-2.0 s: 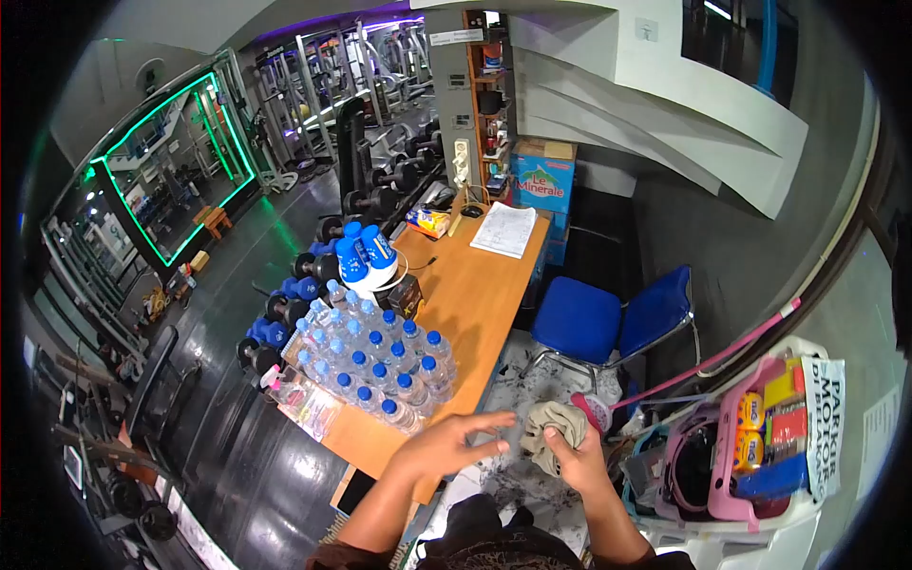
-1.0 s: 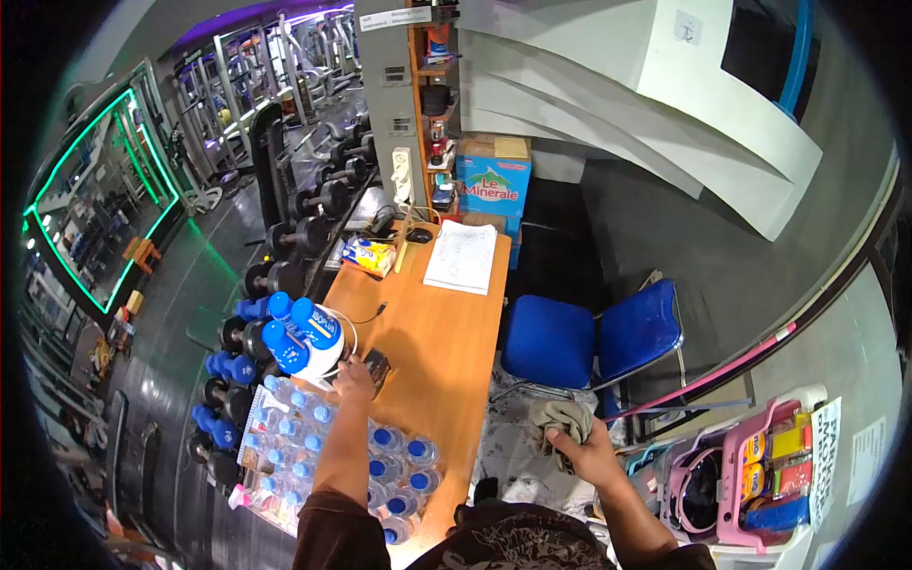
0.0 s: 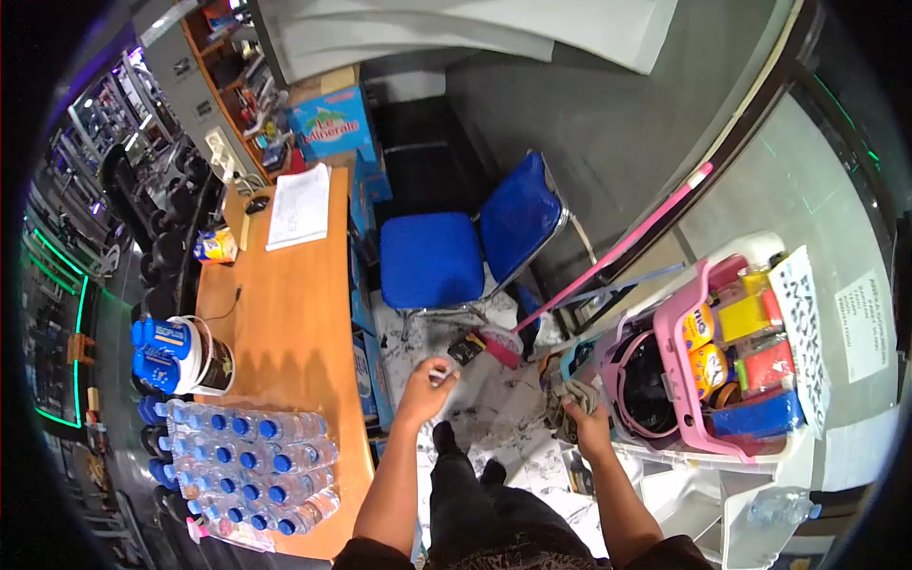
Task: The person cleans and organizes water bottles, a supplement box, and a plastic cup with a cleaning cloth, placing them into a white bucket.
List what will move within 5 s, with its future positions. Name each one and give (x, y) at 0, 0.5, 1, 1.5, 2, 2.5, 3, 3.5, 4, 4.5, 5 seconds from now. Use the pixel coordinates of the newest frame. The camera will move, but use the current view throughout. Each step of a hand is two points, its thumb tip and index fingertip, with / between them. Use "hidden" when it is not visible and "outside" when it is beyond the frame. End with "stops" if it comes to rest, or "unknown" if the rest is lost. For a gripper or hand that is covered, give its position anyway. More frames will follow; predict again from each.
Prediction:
gray-beige cleaning cloth: (573, 403) (498, 392) (480, 382) (507, 409) (511, 405) (499, 409) outside outside outside outside outside
black and yellow supplement box: (466, 348) (466, 348) (466, 348) (466, 348) (454, 353) (467, 416) outside outside outside outside outside
left hand: (457, 374)/(446, 365) (447, 400)/(439, 396) (461, 381)/(449, 373) (468, 370)/(446, 355) (464, 372)/(446, 364) (450, 452)/(462, 422) outside/(465, 569) outside outside outside outside
right hand: (565, 400)/(566, 387) (492, 389)/(493, 385) (486, 374)/(487, 370) (501, 409)/(504, 405) (504, 403)/(507, 400) (488, 424)/(489, 407) outside outside outside outside outside

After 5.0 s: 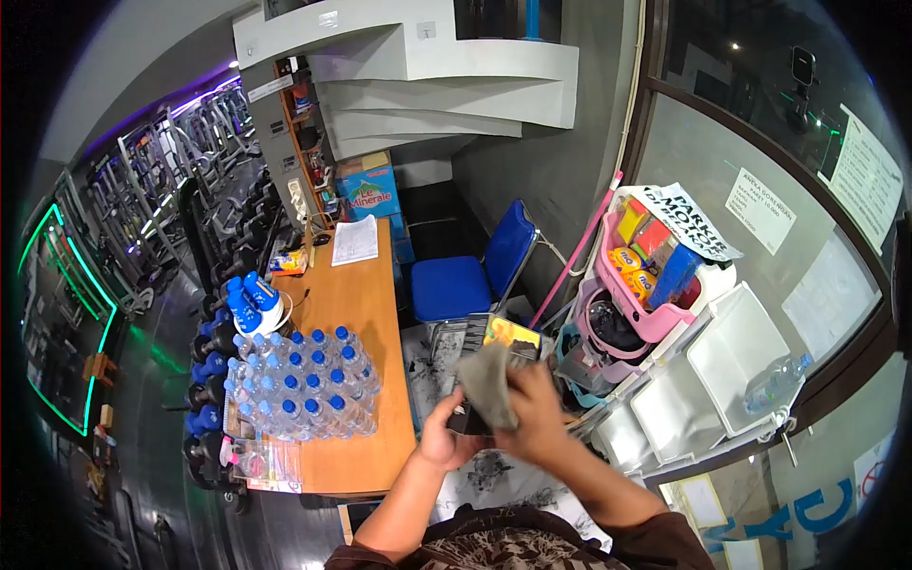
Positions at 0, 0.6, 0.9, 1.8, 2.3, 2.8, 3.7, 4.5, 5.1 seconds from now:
gray-beige cleaning cloth: (487, 385) (454, 422) (511, 355) (497, 395) (471, 327) (480, 364) (502, 396) (598, 437) (577, 472)
black and yellow supplement box: (496, 363) (448, 364) (441, 372) (436, 373) (447, 381) (450, 393) (462, 425) (557, 479) (556, 478)
left hand: (452, 387)/(492, 383) (404, 376)/(448, 368) (395, 380)/(447, 375) (422, 399)/(418, 362) (442, 408)/(431, 361) (437, 410)/(422, 366) (448, 419)/(477, 403) (552, 458)/(554, 463) (546, 482)/(539, 483)
right hand: (497, 421)/(487, 391) (473, 461)/(454, 433) (492, 378)/(493, 351) (467, 414)/(483, 373) (465, 363)/(465, 333) (465, 407)/(464, 377) (477, 409)/(486, 380) (584, 449)/(589, 434) (564, 489)/(570, 470)

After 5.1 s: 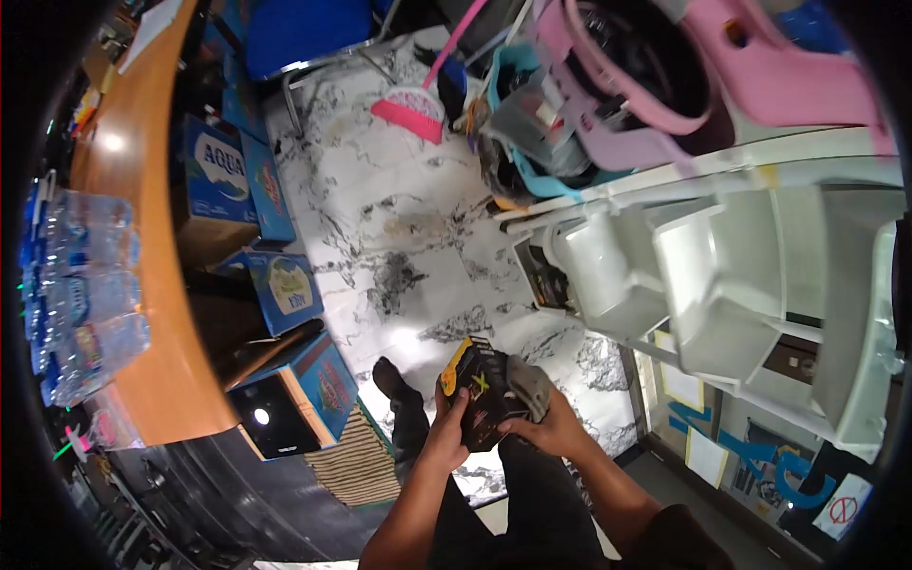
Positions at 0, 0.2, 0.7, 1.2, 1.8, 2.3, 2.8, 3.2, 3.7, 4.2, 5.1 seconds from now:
gray-beige cleaning cloth: (529, 386) (516, 352) (524, 335) (529, 346) (530, 337) (531, 337) (531, 338) (521, 333) (466, 365) (383, 523) hidden
black and yellow supplement box: (483, 392) (480, 365) (489, 340) (518, 265) (531, 259) stops
left hand: (463, 388)/(452, 372) (473, 388)/(443, 355) (493, 364)/(468, 326) (513, 274)/(504, 260) (532, 266)/(514, 255) (537, 261)/(517, 255) (528, 262)/(515, 258) (482, 301)/(492, 298) (445, 374)/(442, 361) (335, 548)/(332, 507) unknown
right hand: (500, 430)/(512, 375) (494, 385)/(505, 346) (527, 326)/(523, 321) (535, 337)/(534, 335) (533, 331)/(533, 329) (532, 332)/(533, 328) (533, 332)/(533, 329) (527, 321)/(528, 320) (466, 354)/(464, 348) (367, 531)/(360, 470) unknown

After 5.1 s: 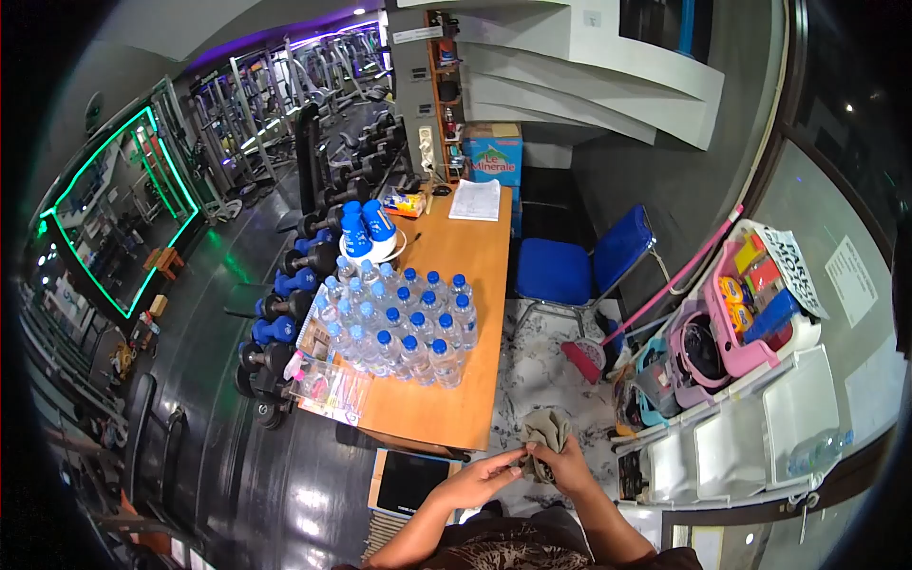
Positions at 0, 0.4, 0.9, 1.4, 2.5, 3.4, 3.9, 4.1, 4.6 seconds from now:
gray-beige cleaning cloth: (543, 439) (560, 379) (579, 259) (528, 212) (538, 204) (630, 213) (609, 275) (583, 323) (614, 351)
blue Isoplus plastic cup: (378, 221) (378, 221) (378, 221) (378, 221) (406, 196) (588, 272) (574, 327) (546, 351) (519, 374)
left hand: (515, 471)/(522, 451) (539, 420)/(537, 385) (568, 299)/(546, 260) (439, 230)/(429, 224) (413, 188)/(395, 169) (613, 274)/(596, 235) (589, 350)/(586, 277) (563, 382)/(569, 301) (512, 348)/(535, 346)
right hand: (531, 445)/(536, 424) (548, 381)/(554, 362) (569, 264)/(567, 248) (518, 216)/(517, 203) (529, 207)/(531, 198) (627, 256)/(623, 218) (600, 332)/(605, 280) (566, 366)/(579, 332) (584, 360)/(591, 339)

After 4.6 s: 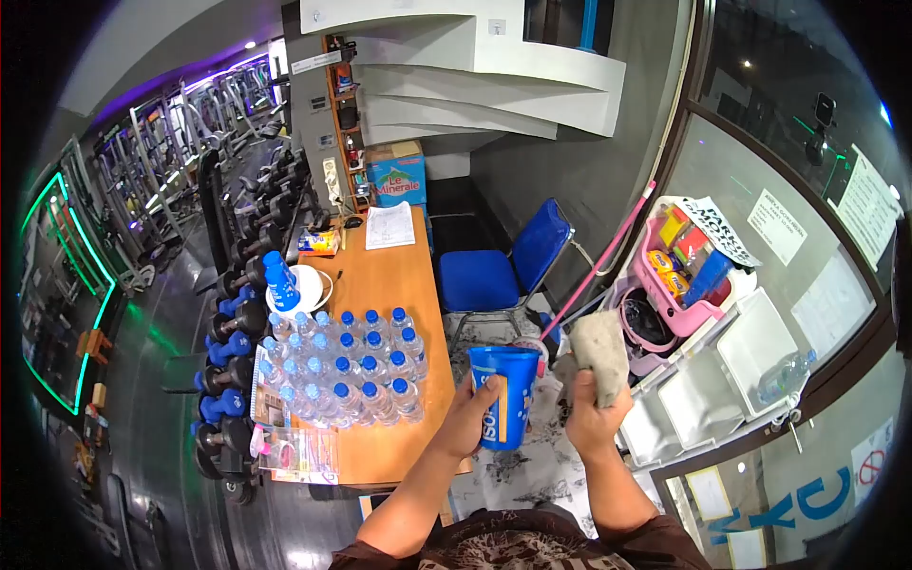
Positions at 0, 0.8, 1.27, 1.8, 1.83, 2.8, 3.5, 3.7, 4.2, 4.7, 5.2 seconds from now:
gray-beige cleaning cloth: (600, 355) (568, 402) (635, 380) (659, 385) (659, 382) (652, 428) (651, 444) (684, 444) (686, 462) (669, 452) (649, 442)
blue Isoplus plastic cup: (503, 396) (523, 373) (577, 383) (579, 388) (589, 392) (598, 403) (619, 427) (652, 435) (660, 462) (647, 449) (633, 428)
left hand: (502, 377)/(516, 368) (504, 354)/(549, 358) (559, 362)/(574, 348) (555, 363)/(578, 360) (561, 367)/(582, 361) (580, 379)/(620, 372) (609, 414)/(615, 412) (642, 430)/(646, 427) (650, 459)/(642, 465) (666, 459)/(627, 444) (642, 442)/(630, 422)
right hand: (575, 370)/(575, 350) (555, 435)/(555, 421) (589, 409)/(611, 370) (644, 397)/(647, 370) (642, 395)/(645, 369) (679, 436)/(665, 420) (633, 456)/(643, 427) (669, 456)/(675, 433) (677, 474)/(676, 459) (662, 465)/(661, 451) (641, 443)/(643, 437)

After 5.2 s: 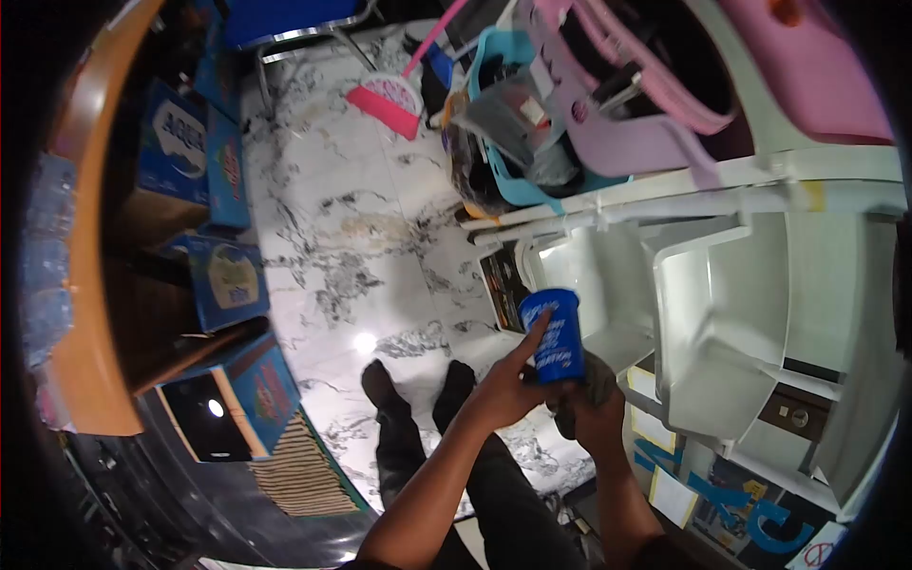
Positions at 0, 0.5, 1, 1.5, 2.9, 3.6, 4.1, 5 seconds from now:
gray-beige cleaning cloth: (586, 388) (595, 367) (574, 398) (564, 387) hidden hidden hidden hidden
blue Isoplus plastic cup: (553, 335) (581, 286) (595, 240) (591, 245) (591, 245) hidden hidden hidden
left hand: (569, 392)/(548, 312) (595, 311)/(571, 273) (603, 241)/(581, 235) (582, 301)/(578, 285) unknown
right hand: (565, 385)/(574, 359) (588, 365)/(611, 346) (565, 406)/(578, 384) (563, 395)/(576, 375) unknown

